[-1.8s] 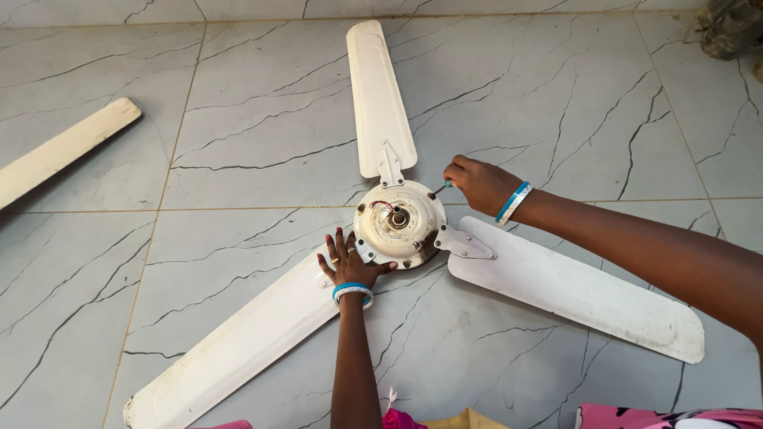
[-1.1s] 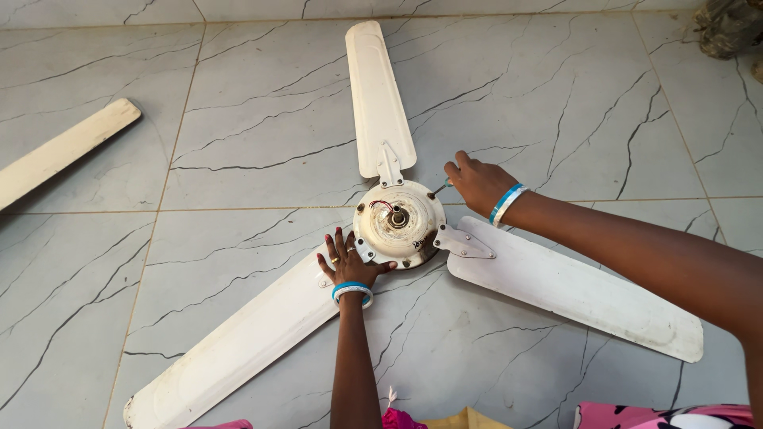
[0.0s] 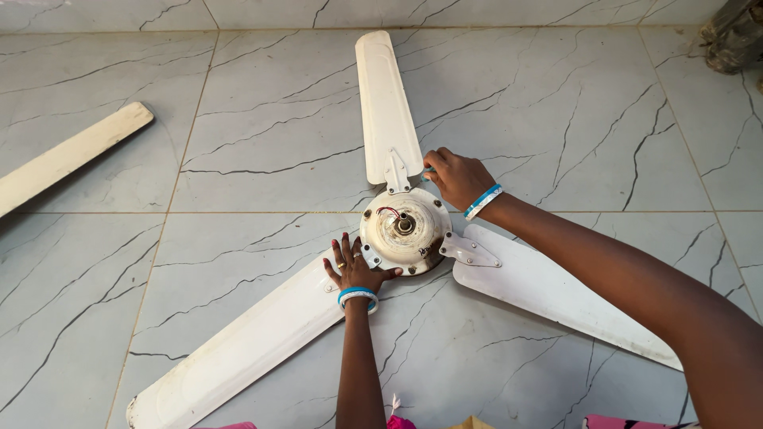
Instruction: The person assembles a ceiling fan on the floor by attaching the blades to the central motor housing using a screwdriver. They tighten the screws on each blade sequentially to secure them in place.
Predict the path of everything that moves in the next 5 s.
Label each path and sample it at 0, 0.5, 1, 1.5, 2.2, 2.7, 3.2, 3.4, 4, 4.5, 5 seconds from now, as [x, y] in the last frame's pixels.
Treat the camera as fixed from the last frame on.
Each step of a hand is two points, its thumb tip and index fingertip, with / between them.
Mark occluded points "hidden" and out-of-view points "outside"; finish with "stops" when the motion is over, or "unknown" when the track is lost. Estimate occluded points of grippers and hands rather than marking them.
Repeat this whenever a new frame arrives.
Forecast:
small teal-handled screwdriver: [426, 175] [424, 174] [417, 177] [428, 178] [420, 176] [415, 178] [412, 180] [416, 181] [409, 184] [410, 174] [405, 177]
right hand: [425, 175]/[432, 168] [422, 175]/[427, 168] [418, 174]/[417, 167] [430, 173]/[442, 170] [430, 179]/[423, 172] [430, 177]/[416, 177] [429, 179]/[413, 175] [431, 180]/[428, 178] [416, 191]/[409, 192] [413, 173]/[412, 170] [408, 176]/[407, 175]

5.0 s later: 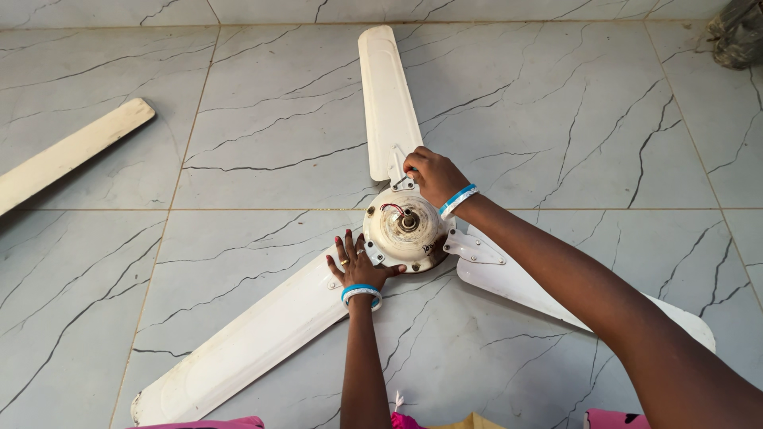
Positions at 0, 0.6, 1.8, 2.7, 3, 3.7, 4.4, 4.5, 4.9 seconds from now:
small teal-handled screwdriver: [408, 174] [404, 177] [404, 176] [400, 180] [404, 180] [400, 182] [392, 190] [383, 198] [378, 229]
right hand: [411, 173]/[410, 172] [408, 176]/[407, 176] [405, 177]/[407, 170] [414, 180]/[401, 179] [413, 180]/[406, 176] [414, 183]/[398, 183] [391, 180]/[400, 178] [381, 189]/[390, 187] [371, 218]/[379, 215]

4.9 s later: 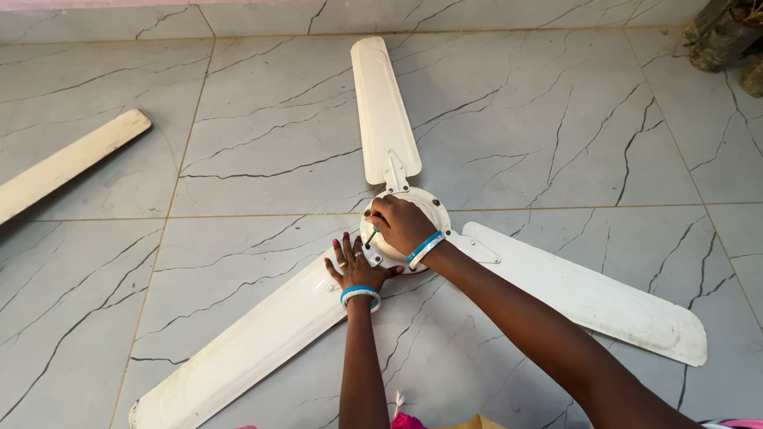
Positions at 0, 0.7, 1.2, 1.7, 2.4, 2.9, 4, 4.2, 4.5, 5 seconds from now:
small teal-handled screwdriver: [376, 230] [373, 233] [369, 233] [369, 235] [369, 234] [369, 234] [371, 242] [378, 247] stops
right hand: [368, 219]/[376, 217] [370, 223]/[368, 211] [373, 229]/[364, 226] [377, 233]/[360, 226] [365, 236]/[363, 218] [366, 236]/[359, 220] [363, 234]/[363, 222] [364, 229]/[379, 217] [379, 243]/[364, 231] [379, 237]/[368, 229]

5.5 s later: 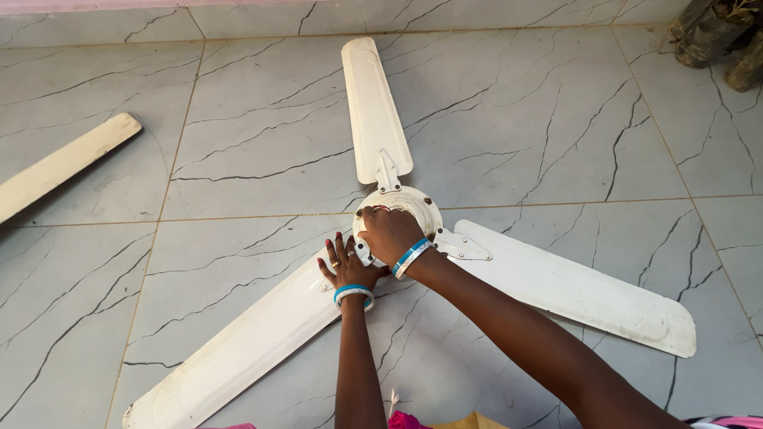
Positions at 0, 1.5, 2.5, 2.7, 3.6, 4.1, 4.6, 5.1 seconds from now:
small teal-handled screwdriver: [372, 244] [441, 229] [440, 227] [441, 228] [445, 216] stops
right hand: [362, 236]/[372, 221] [436, 214]/[448, 216] [448, 220]/[438, 216] [442, 218]/[442, 213] [441, 197]/[455, 196] [443, 194]/[459, 198] [443, 190]/[459, 197] [455, 204]/[446, 197]

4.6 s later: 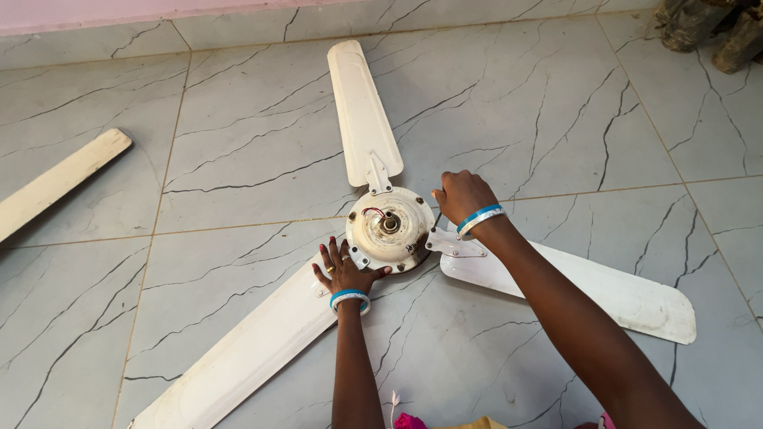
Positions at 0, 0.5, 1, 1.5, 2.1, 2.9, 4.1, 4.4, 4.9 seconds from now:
small teal-handled screwdriver: [440, 213] [439, 211] [434, 216] [431, 212] [415, 172] [405, 176] [399, 170] stops
right hand: [433, 191]/[450, 196] [446, 203]/[437, 197] [440, 208]/[428, 202] [427, 206]/[428, 194] [417, 173]/[417, 165] [408, 176]/[406, 171] [397, 168]/[395, 153] [401, 164]/[393, 150] [400, 162]/[396, 150]

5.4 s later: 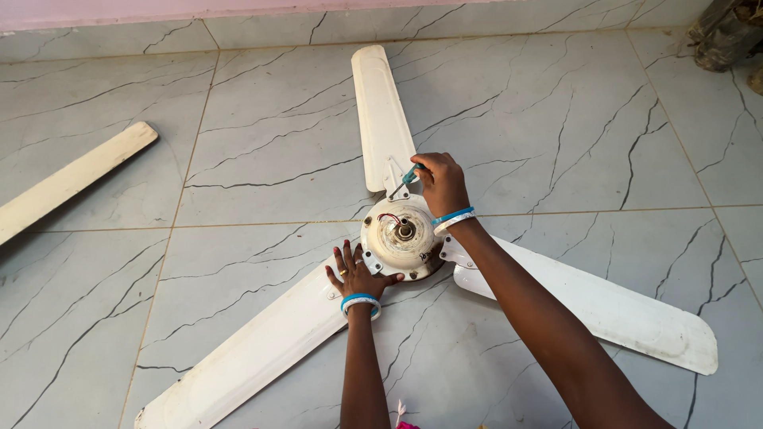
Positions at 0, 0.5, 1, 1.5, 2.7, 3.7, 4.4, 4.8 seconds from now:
small teal-handled screwdriver: [407, 180] [401, 181] [397, 179] [401, 181] [397, 184] [371, 226] [368, 232] [368, 234]
right hand: [415, 172]/[414, 159] [409, 169]/[406, 159] [403, 172]/[398, 159] [409, 172]/[401, 162] [405, 178]/[392, 173] [365, 211]/[366, 197] [364, 223]/[359, 209] [363, 223]/[355, 218]

